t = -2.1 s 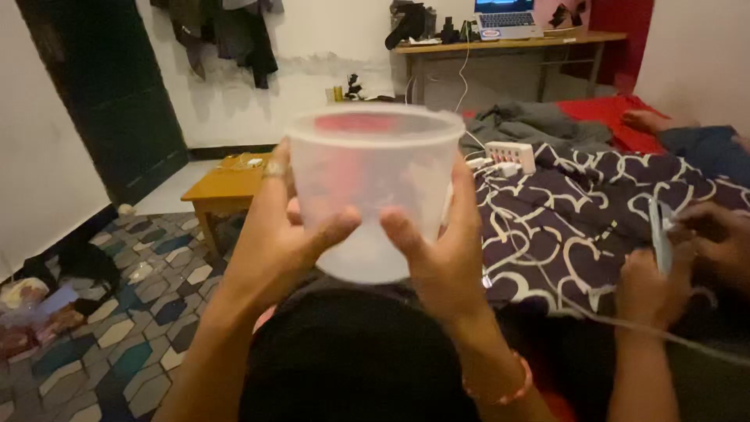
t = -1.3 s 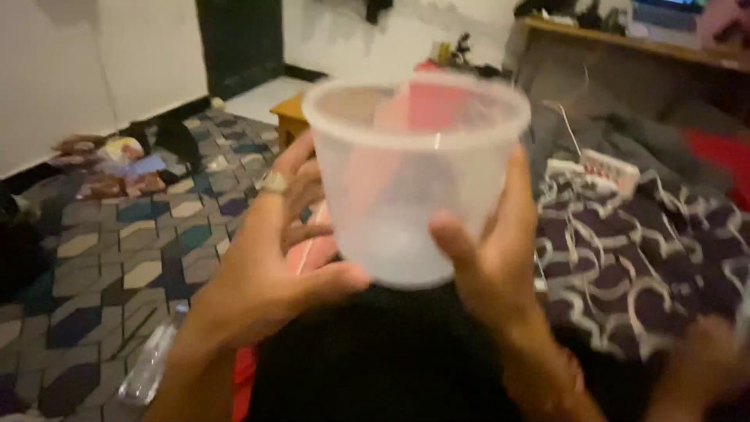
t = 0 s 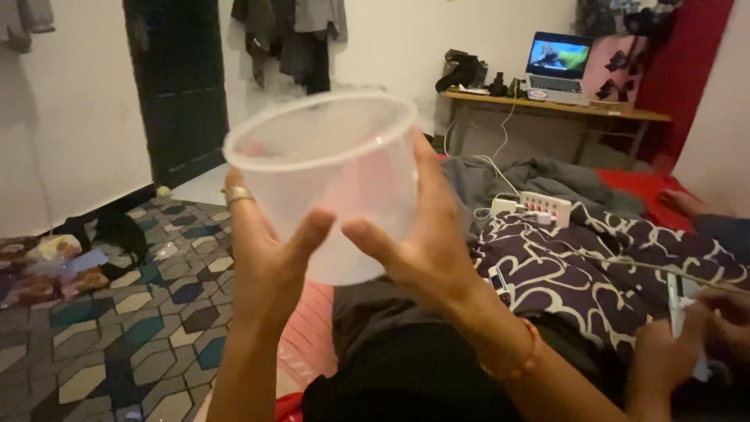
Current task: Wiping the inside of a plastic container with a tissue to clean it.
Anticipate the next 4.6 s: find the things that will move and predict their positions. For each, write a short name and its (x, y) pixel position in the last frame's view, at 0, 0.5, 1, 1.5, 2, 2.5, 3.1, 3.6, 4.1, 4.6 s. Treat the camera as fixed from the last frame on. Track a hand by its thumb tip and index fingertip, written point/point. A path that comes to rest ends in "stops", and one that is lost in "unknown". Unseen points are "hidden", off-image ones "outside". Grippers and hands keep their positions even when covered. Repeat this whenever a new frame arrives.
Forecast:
translucent plastic container: (329, 188) (287, 179) (277, 200) (303, 217) (302, 209) (298, 214) (276, 197) (342, 199) (308, 205) (290, 211)
crumpled white tissue: hidden hidden hidden hidden hidden hidden hidden hidden (393, 210) (367, 218)
left hand: (333, 211)/(273, 146) (269, 209)/(218, 145) (264, 210)/(238, 170) (279, 214)/(254, 175) (225, 216)/(288, 179) (218, 217)/(282, 175) (219, 207)/(260, 173) (264, 195)/(256, 170) (252, 237)/(281, 167) (235, 254)/(277, 179)
right hand: (345, 224)/(406, 121) (331, 181)/(371, 100) (318, 173)/(346, 117) (374, 167)/(373, 133) (397, 185)/(368, 151) (398, 188)/(348, 192) (337, 246)/(368, 166) (373, 205)/(388, 154) (358, 239)/(392, 153) (433, 187)/(338, 180)

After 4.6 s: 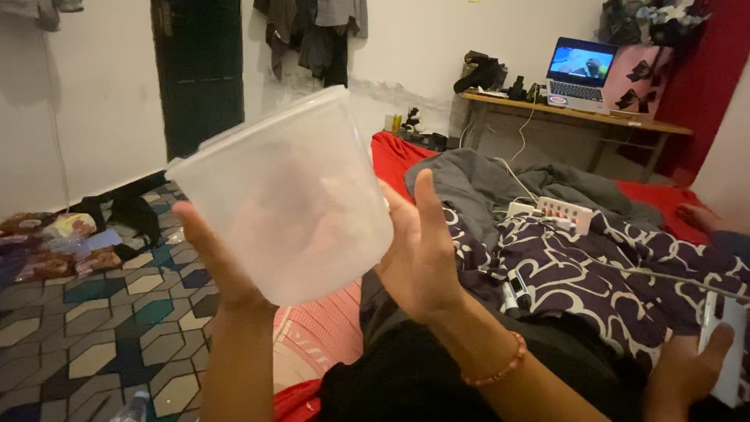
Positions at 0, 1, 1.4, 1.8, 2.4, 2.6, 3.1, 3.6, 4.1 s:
translucent plastic container: (291, 197) (297, 170) (316, 173) (275, 151) (337, 162) (327, 174) (327, 205) (308, 202) (280, 188)
crumpled white tissue: (366, 205) (351, 241) (363, 219) (347, 229) (413, 185) (391, 194) (392, 185) (393, 176) (363, 149)
left hand: (237, 235)/(279, 168) (300, 230)/(236, 141) (297, 239)/(265, 144) (307, 214)/(215, 148) (377, 215)/(284, 150) (326, 199)/(298, 171) (274, 221)/(303, 179) (248, 224)/(307, 184) (224, 207)/(312, 173)
right hand: (430, 174)/(338, 169) (442, 169)/(320, 207) (459, 162)/(336, 179) (439, 167)/(323, 196) (433, 186)/(419, 138) (376, 224)/(413, 142) (423, 160)/(390, 125) (411, 178)/(368, 149) (340, 270)/(376, 156)

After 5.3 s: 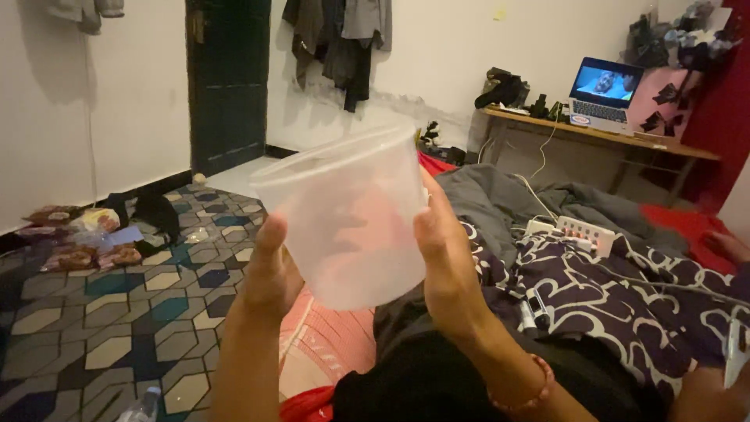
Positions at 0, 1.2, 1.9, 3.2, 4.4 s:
translucent plastic container: (348, 216) (330, 196) (378, 186) (372, 202) (373, 212)
crumpled white tissue: (420, 197) (369, 234) (399, 224) (422, 222) (407, 247)
left hand: (274, 213)/(333, 187) (250, 218)/(308, 169) (295, 212)/(312, 171) (310, 216)/(322, 166) (309, 242)/(334, 157)
right hand: (426, 212)/(407, 163) (453, 192)/(359, 192) (472, 188)/(397, 175) (440, 234)/(430, 190) (476, 226)/(401, 207)

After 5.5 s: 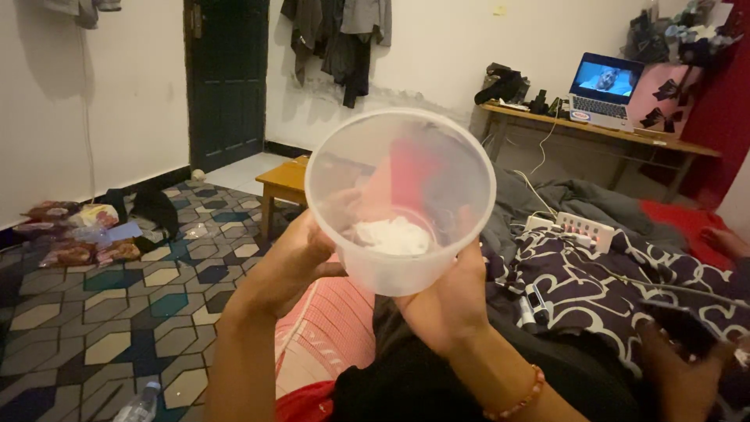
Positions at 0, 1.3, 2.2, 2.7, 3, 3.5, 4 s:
translucent plastic container: (400, 204) (361, 192) (367, 206) (377, 225) (369, 215) stops
crumpled white tissue: (391, 237) (376, 204) (359, 261) (354, 258) (344, 267) (353, 268) (350, 257)
left hand: (318, 233)/(357, 196) (285, 211)/(292, 157) (300, 215)/(302, 159) (304, 230)/(316, 161) (297, 222)/(307, 158) (295, 217)/(302, 159) (302, 219)/(306, 160)
right hand: (466, 209)/(398, 193) (365, 206)/(357, 175) (416, 291)/(367, 243) (367, 233)/(361, 221) (352, 259)/(335, 257) (385, 279)/(340, 240) (370, 247)/(356, 238)

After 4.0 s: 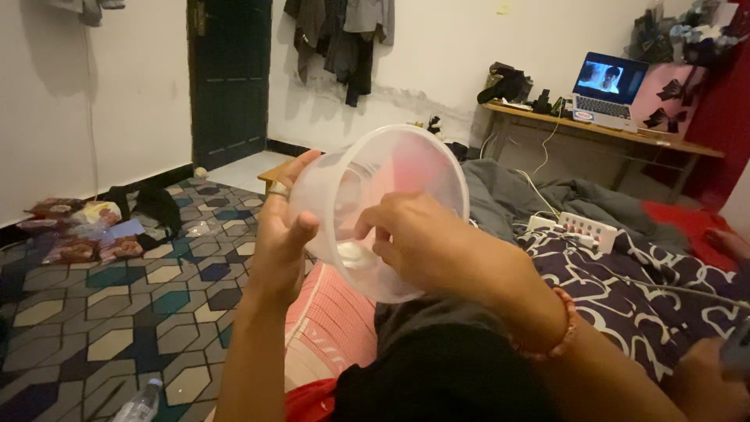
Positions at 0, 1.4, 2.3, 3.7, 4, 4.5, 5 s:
left hand: (311, 215)/(314, 157) (309, 213)/(308, 153) (322, 208)/(322, 161) (324, 207)/(332, 164) (326, 205)/(333, 166) (321, 202)/(335, 168) (334, 203)/(335, 167)
right hand: (377, 244)/(363, 235) (369, 260)/(335, 261) (354, 264)/(358, 263) (363, 249)/(362, 242) (372, 263)/(374, 260) (366, 217)/(333, 208) (369, 228)/(341, 207)

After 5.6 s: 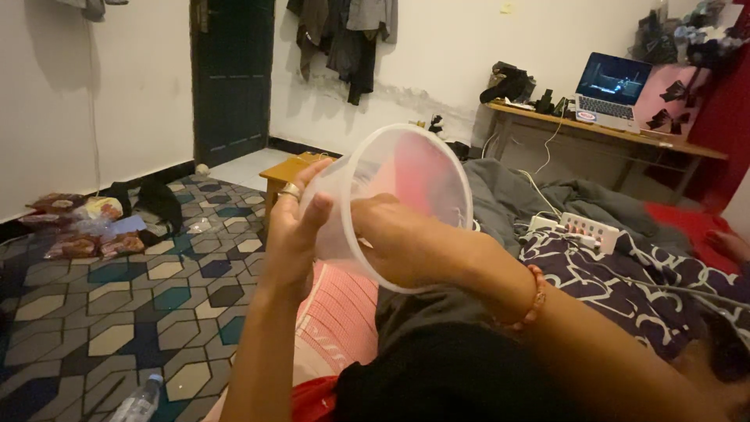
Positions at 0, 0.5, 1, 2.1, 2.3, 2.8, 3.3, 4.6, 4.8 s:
translucent plastic container: (387, 207) (388, 209) (388, 214) (361, 187) (363, 189) (352, 219) (323, 193) (359, 238) (356, 232)
crumpled white tissue: hidden hidden hidden (367, 203) (355, 241) (356, 269) (331, 249) (320, 267) (334, 241)
left hand: (325, 194)/(331, 165) (324, 196)/(330, 163) (328, 198)/(332, 166) (291, 197)/(287, 149) (260, 181)/(290, 156) (268, 212)/(314, 202) (101, 213)/(185, 177) (274, 218)/(321, 177) (286, 219)/(311, 172)
right hand: (346, 247)/(334, 240) (354, 261)/(344, 260) (368, 263)/(367, 264) (344, 294)/(341, 259) (354, 263)/(325, 244) (366, 301)/(333, 279) (353, 266)/(332, 249) (441, 297)/(337, 268) (404, 333)/(318, 276)

